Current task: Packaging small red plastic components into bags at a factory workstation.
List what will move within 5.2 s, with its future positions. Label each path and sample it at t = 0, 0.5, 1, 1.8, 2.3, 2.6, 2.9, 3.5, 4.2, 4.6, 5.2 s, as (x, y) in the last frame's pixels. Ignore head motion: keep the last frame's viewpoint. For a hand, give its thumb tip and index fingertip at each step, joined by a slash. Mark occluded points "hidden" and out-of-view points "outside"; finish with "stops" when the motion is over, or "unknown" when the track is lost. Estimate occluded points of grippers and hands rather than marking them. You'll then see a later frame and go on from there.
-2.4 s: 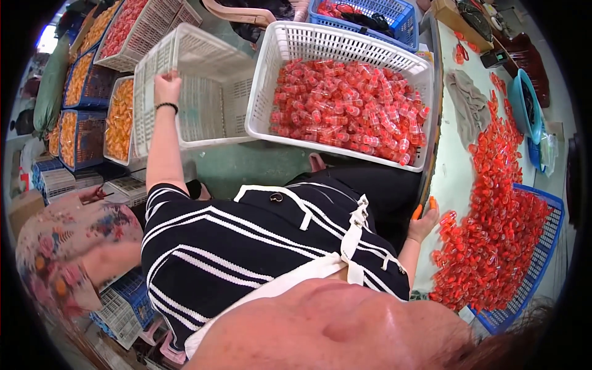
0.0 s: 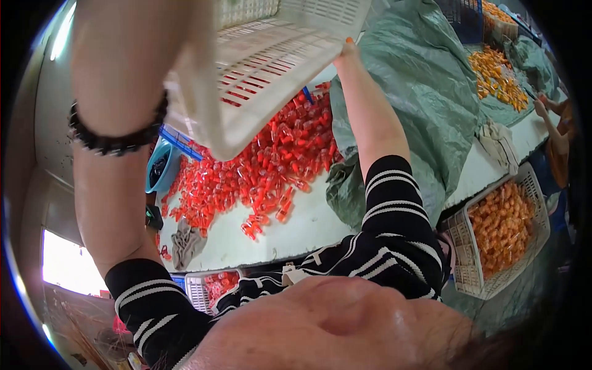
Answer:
empty white plastic crate: (264, 65) (267, 20) (288, 22) (362, 44) (337, 28) (328, 41) (321, 47) (315, 75) hidden hidden hidden
green woven sack of clear caps: (416, 106) (416, 106) (416, 106) (416, 106) (416, 106) (416, 106) (392, 124) (375, 126) (384, 162) (381, 156) (387, 160)
right hand: (348, 34)/(336, 31) (340, 55)/(323, 53) (426, 18)/outside (448, 41)/(435, 24) (405, 27)/(392, 24) (433, 69)/(447, 59) (453, 101)/(471, 99) (446, 42)/(452, 46) (458, 123)/(460, 133) (455, 97)/(448, 97) (453, 92)/(452, 97)

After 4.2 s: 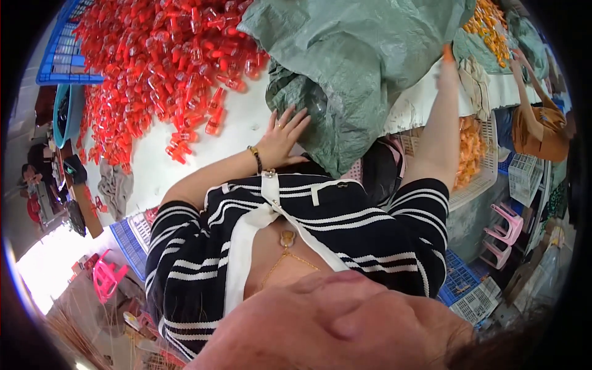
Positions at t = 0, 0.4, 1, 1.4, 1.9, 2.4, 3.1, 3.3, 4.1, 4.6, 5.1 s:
green woven sack of clear caps: (356, 65) (361, 61) (365, 67) (353, 84) (334, 91) (330, 96) (341, 84) (312, 102) stops
small red plastic bottle: hidden hidden hidden hidden hidden hidden hidden hidden (190, 148) (231, 157) (230, 149)
small red plastic bottle: hidden hidden hidden hidden hidden hidden hidden hidden (225, 127) (235, 173) (229, 163)
left hand: (306, 159)/(309, 120) (326, 148)/(328, 113) (328, 138)/(331, 110) (313, 121)/(308, 99) (277, 124)/(276, 106) (279, 152)/(282, 131) (274, 112)/(264, 85) (257, 144)/(251, 120) (189, 142)/(182, 142) (225, 156)/(232, 152) (220, 148)/(229, 147)
right hand: (445, 46)/(441, 54) (458, 26)/(446, 20) (457, 20)/(450, 21) (344, 143)/(372, 126) (304, 134)/(324, 114) (334, 65)/(354, 38) (348, 82)/(367, 67) (315, 113)/(325, 94) (232, 124)/(227, 119) (245, 163)/(233, 153) (272, 124)/(266, 114)

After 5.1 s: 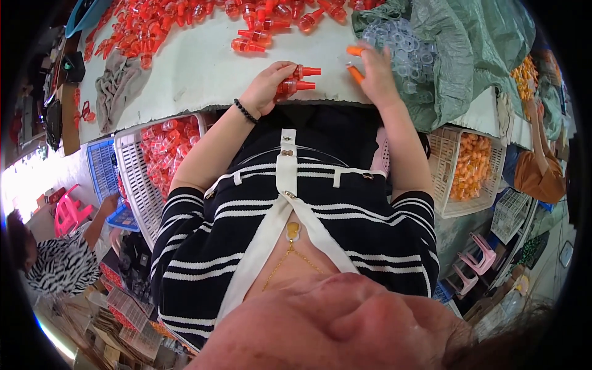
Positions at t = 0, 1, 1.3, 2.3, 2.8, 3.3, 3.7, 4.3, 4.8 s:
small red plastic bottle: (302, 71) (310, 74) (310, 89) (305, 64) (298, 61) (294, 62) (183, 102) hidden hidden
small red plastic bottle: (294, 86) (302, 92) (303, 88) (305, 77) (308, 78) (306, 80) (198, 118) hidden hidden
clear plastic cap: (354, 61) (319, 73) (322, 88) (315, 62) (314, 58) (306, 56) (194, 94) hidden hidden
clear plastic cap: hidden hidden hidden hidden (320, 78) (253, 96) (207, 113) hidden hidden
left hand: (292, 65)/(299, 70) (298, 66)/(302, 69) (311, 89)/(308, 71) (295, 57)/(301, 64) (300, 59)/(298, 61) (302, 73)/(286, 56) (186, 105)/(184, 96) (256, 156)/(252, 150) (255, 113)/(255, 105)
right hand: (356, 64)/(356, 52) (315, 82)/(316, 66) (327, 76)/(318, 83) (362, 58)/(368, 43) (309, 81)/(312, 69) (311, 83)/(306, 74) (308, 118)/(301, 101) (312, 120)/(310, 111) (319, 113)/(315, 104)

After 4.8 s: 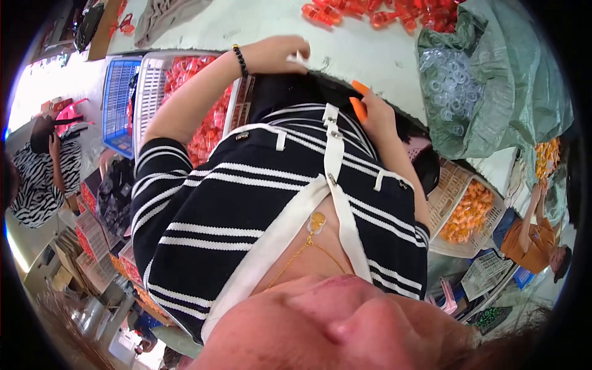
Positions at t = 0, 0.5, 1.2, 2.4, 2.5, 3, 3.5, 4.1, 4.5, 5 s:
small red plastic bottle: hidden (313, 23) (322, 25) (365, 55) (360, 53) (368, 61) (359, 54) (363, 41) (363, 38) (330, 44)
small red plastic bottle: hidden hidden (351, 35) (350, 68) (355, 72) (353, 76) (350, 66) (363, 60) (367, 62) (325, 64)
clear plastic cap: hidden hidden hidden (382, 58) (376, 59) (381, 66) (371, 54) (375, 39) (378, 36) (347, 43)
clear plastic cap: hidden hidden hidden hidden hidden hidden hidden (386, 67) (378, 67) (336, 69)
left hand: (298, 79)/(300, 72) (319, 18)/(314, 1) (325, 37)/(325, 25) (359, 44)/(361, 53) (362, 51)/(361, 54) (361, 62)/(360, 56) (354, 50)/(355, 51) (360, 39)/(358, 46) (361, 46)/(356, 37) (323, 54)/(320, 36)
right hand: (356, 103)/(357, 93) (374, 60)/(376, 50) (346, 52)/(358, 45) (371, 63)/(375, 47) (372, 62)/(372, 51) (383, 63)/(375, 58) (407, 77)/(411, 65) (377, 68)/(386, 55) (365, 65)/(365, 60) (354, 58)/(341, 65)

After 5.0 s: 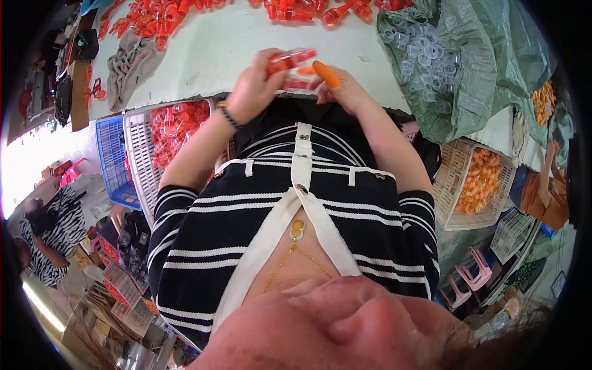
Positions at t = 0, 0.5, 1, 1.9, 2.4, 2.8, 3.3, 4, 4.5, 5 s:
small red plastic bottle: hidden hidden (302, 25) (313, 45) (316, 62) (320, 62) (301, 44) (304, 37) (305, 46) hidden
small red plastic bottle: hidden (336, 18) (327, 56) (306, 72) (297, 86) (312, 89) (310, 63) (314, 63) (315, 75) hidden
clear plastic cap: hidden hidden hidden (388, 32) (340, 59) (335, 59) (309, 33) (310, 25) (319, 36) hidden
left hand: (284, 73)/(277, 55) (225, 67)/(227, 50) (295, 25)/(294, 11) (304, 41)/(316, 55) (308, 47)/(317, 69) (326, 68)/(318, 69) (299, 38)/(309, 53) (306, 37)/(309, 49) (305, 58)/(296, 45) (181, 112)/(174, 98)
right hand: (318, 67)/(308, 76) (342, 19)/(342, 8) (335, 62)/(339, 49) (386, 36)/(391, 26) (334, 66)/(332, 51) (333, 63)/(332, 54) (399, 61)/(414, 56) (327, 71)/(326, 51) (319, 73)/(310, 73) (363, 16)/(365, 5)

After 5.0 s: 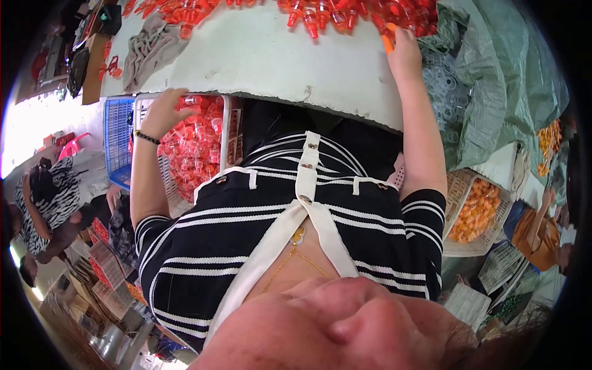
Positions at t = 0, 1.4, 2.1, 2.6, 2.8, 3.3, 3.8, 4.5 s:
small red plastic bottle: hidden (351, 63) (346, 61) (345, 71) (341, 71) (339, 69) (338, 78) (326, 57)
small red plastic bottle: hidden (342, 92) (330, 77) (325, 82) (325, 85) (333, 91) (323, 94) (320, 75)
clear plastic cap: hidden hidden hidden (366, 71) (357, 72) (357, 74) (352, 81) (340, 56)
left hand: (194, 106)/(189, 90) (337, 64)/(350, 78) (335, 56)/(339, 61) (335, 56)/(342, 75) (334, 58)/(341, 81) (340, 65)/(339, 67) (335, 64)/(337, 83) (316, 50)/(321, 60)
right hand: (385, 37)/(389, 26) (348, 79)/(348, 61) (388, 69)/(395, 54) (365, 82)/(361, 60) (363, 84)/(362, 66) (350, 81)/(356, 64) (357, 87)/(358, 69) (407, 74)/(410, 59)

